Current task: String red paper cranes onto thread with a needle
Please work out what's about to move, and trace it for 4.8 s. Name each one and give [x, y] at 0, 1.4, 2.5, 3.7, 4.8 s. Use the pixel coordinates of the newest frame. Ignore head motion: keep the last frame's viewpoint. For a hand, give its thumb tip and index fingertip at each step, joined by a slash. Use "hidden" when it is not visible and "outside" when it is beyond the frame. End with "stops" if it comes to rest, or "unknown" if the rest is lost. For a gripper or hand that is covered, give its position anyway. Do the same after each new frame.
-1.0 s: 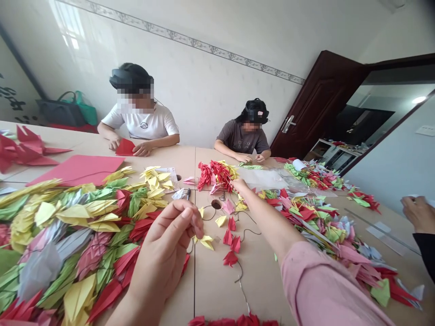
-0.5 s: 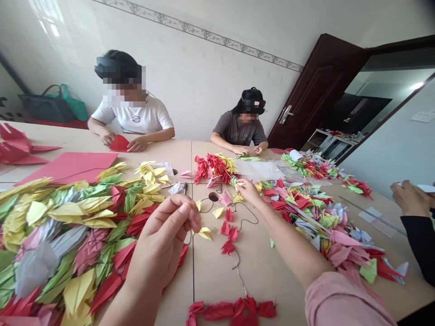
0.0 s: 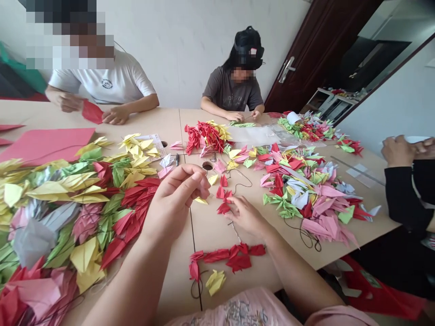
string of red paper cranes: [226, 254] [226, 254] [230, 245] [230, 231] [228, 233]
single red paper crane: [223, 208] [219, 214] [211, 218] stops
left hand: [203, 172]/[205, 176] [219, 218]/[225, 215] [206, 252]/[208, 247] [199, 240]/[198, 237] [188, 255]/[186, 259]
right hand: [226, 215]/[226, 201] [232, 208]/[228, 209] [258, 244]/[253, 239] [258, 229]/[253, 222] [256, 228]/[251, 221]

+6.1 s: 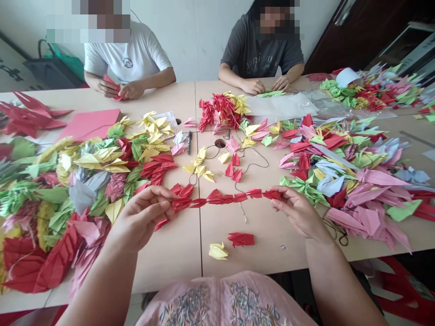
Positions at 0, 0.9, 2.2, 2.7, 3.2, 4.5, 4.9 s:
string of red paper cranes: [226, 198] [227, 173] [226, 175] [227, 178] [229, 179] [213, 195] [220, 188]
left hand: [169, 203]/[168, 197] [225, 178]/[220, 182] [225, 181]/[221, 190] [226, 181]/[221, 191] [225, 185]/[219, 193] [224, 180]/[223, 187] [220, 180]/[227, 173]
right hand: [270, 199]/[267, 191] [227, 182]/[220, 164] [238, 167]/[229, 151] [243, 162]/[246, 157] [263, 144]/[268, 139] [244, 154]/[247, 167] [256, 146]/[257, 156]

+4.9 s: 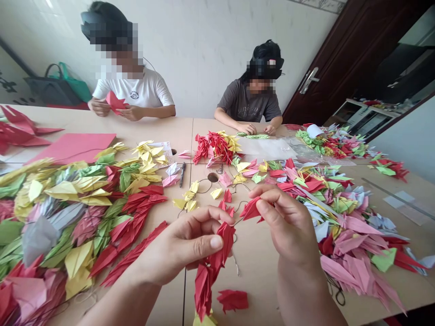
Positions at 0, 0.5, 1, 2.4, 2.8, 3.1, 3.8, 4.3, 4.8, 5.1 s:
string of red paper cranes: [222, 246] [221, 249] [217, 249] [229, 239] [230, 238] [230, 232] [228, 233] stops
left hand: [224, 239]/[228, 225] [226, 233]/[223, 229] [227, 243]/[221, 231] [226, 245]/[223, 224] [232, 250]/[230, 243] [228, 243]/[224, 237] [229, 253]/[215, 238] [231, 253]/[221, 239] [227, 239]/[219, 238] [223, 241]/[231, 231]
right hand: [257, 201]/[257, 210] [228, 237]/[224, 223] [245, 216]/[244, 218] [243, 215]/[241, 217] [244, 215]/[242, 217] [249, 209]/[248, 212] [252, 212]/[252, 207] [235, 237]/[232, 234] [245, 221]/[239, 223] [242, 225]/[237, 222]

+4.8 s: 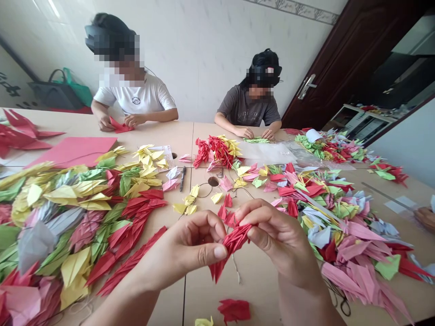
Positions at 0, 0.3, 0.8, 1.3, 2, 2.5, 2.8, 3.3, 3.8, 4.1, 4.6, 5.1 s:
string of red paper cranes: [231, 243] [230, 243] [229, 234] [226, 228] [230, 230] [227, 222] [219, 237] [224, 225] [219, 231] [219, 220] [220, 219] [220, 217]
left hand: [230, 247]/[222, 245] [226, 249]/[233, 238] [230, 232]/[223, 240] [219, 223]/[222, 241] [226, 223]/[230, 242] [216, 214]/[221, 216] [218, 218]/[223, 223] [214, 212]/[218, 218] [219, 217]/[221, 209] [221, 223]/[222, 204] [222, 220]/[219, 201] [209, 217]/[217, 204]
right hand: [247, 228]/[242, 230] [244, 231]/[239, 229] [239, 227]/[237, 225] [260, 203]/[254, 202] [241, 219]/[239, 224] [253, 209]/[245, 206] [229, 232]/[228, 234] [247, 209]/[243, 213] [219, 229]/[218, 227] [231, 213]/[231, 218] [233, 207]/[231, 215] [238, 207]/[235, 211]

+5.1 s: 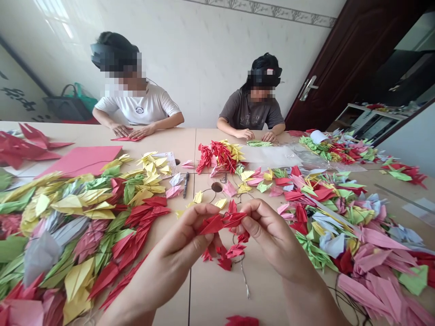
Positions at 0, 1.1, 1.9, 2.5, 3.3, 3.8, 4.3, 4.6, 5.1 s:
string of red paper cranes: [224, 226] [221, 245] [229, 254] [233, 245] [232, 259] [234, 258] [236, 260] [236, 259] [235, 265]
left hand: [212, 226]/[220, 212] [214, 224]/[215, 231] [228, 244]/[226, 233] [236, 237]/[232, 224] [236, 251]/[229, 232] [233, 247]/[227, 230] [236, 252]/[235, 247] [236, 255]/[231, 251] [240, 258]/[229, 252]
right hand: [242, 216]/[240, 219] [236, 241]/[230, 228] [233, 240]/[228, 241] [243, 223]/[243, 233] [237, 249]/[228, 250] [241, 246]/[239, 254] [249, 239]/[245, 245] [247, 253]/[238, 250] [239, 256]/[235, 258]

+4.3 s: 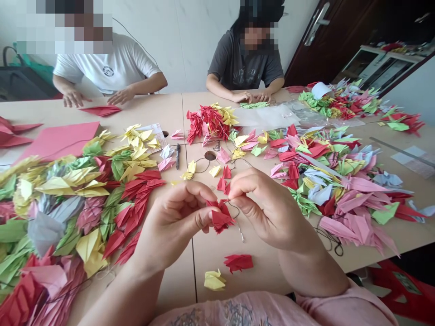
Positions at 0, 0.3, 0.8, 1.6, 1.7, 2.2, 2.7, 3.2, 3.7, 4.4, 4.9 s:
string of red paper cranes: [221, 216] [221, 216] [220, 220] [222, 220] [222, 220] [217, 219] [219, 220] [218, 215] [224, 201] [218, 194] [227, 194]
left hand: [221, 209]/[219, 205] [221, 212]/[215, 209] [225, 214]/[214, 210] [224, 215]/[221, 208] [223, 216]/[223, 208] [218, 214]/[212, 206] [217, 213]/[212, 204] [227, 228]/[221, 184] [220, 212]/[224, 202] [211, 194]/[216, 205] [221, 207]/[222, 195]
right hand: [234, 197]/[230, 202] [231, 209]/[222, 207] [225, 213]/[220, 215] [238, 200]/[234, 205] [237, 200]/[234, 206] [230, 211]/[215, 200] [226, 210]/[225, 216] [228, 200]/[230, 208] [234, 190]/[235, 197] [237, 188]/[236, 194] [264, 170]/[261, 177]

